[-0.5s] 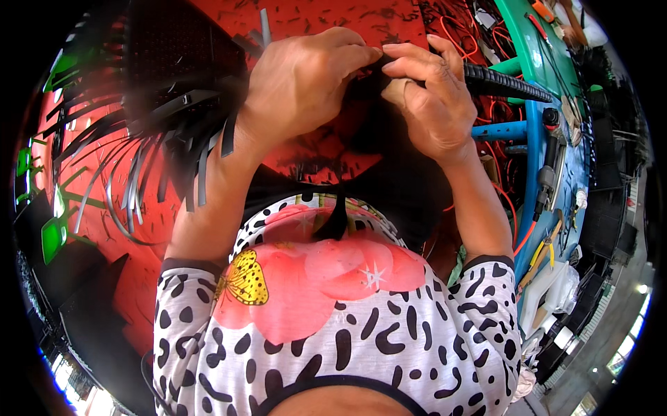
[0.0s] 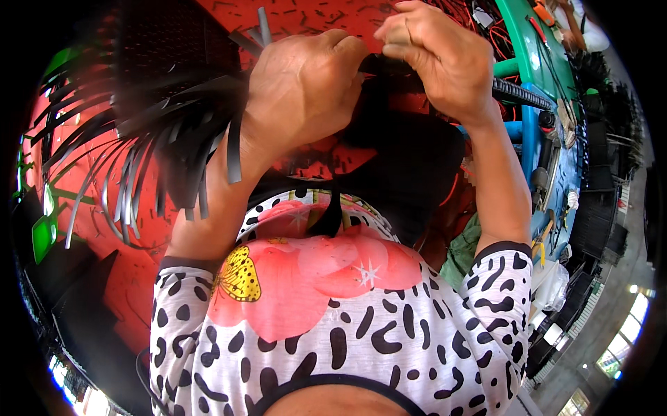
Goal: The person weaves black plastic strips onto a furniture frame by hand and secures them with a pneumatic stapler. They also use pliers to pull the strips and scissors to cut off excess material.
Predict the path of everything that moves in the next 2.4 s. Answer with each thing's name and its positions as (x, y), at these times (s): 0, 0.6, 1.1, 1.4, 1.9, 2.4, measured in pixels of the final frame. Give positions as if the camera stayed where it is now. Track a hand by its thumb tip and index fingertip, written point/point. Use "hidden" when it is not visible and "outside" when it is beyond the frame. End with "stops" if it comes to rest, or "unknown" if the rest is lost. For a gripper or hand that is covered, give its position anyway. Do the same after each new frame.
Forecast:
black woven chair frame: (370, 71) (374, 61) (404, 59) (375, 58) (367, 53) (390, 63)
gray pneumatic stapler: (548, 146) (548, 146) (548, 146) (553, 137) (565, 150) (466, 131)
left hand: (348, 71)/(356, 53) (354, 64)/(357, 44) (342, 48)/(354, 29) (343, 58)/(351, 39) (339, 43)/(353, 22) (363, 49)/(381, 33)
right hand: (392, 47)/(390, 38) (354, 25)/(354, 24) (541, 90)/(554, 95) (533, 142)/(541, 152) (540, 176)/(541, 169) (471, 208)/(475, 198)

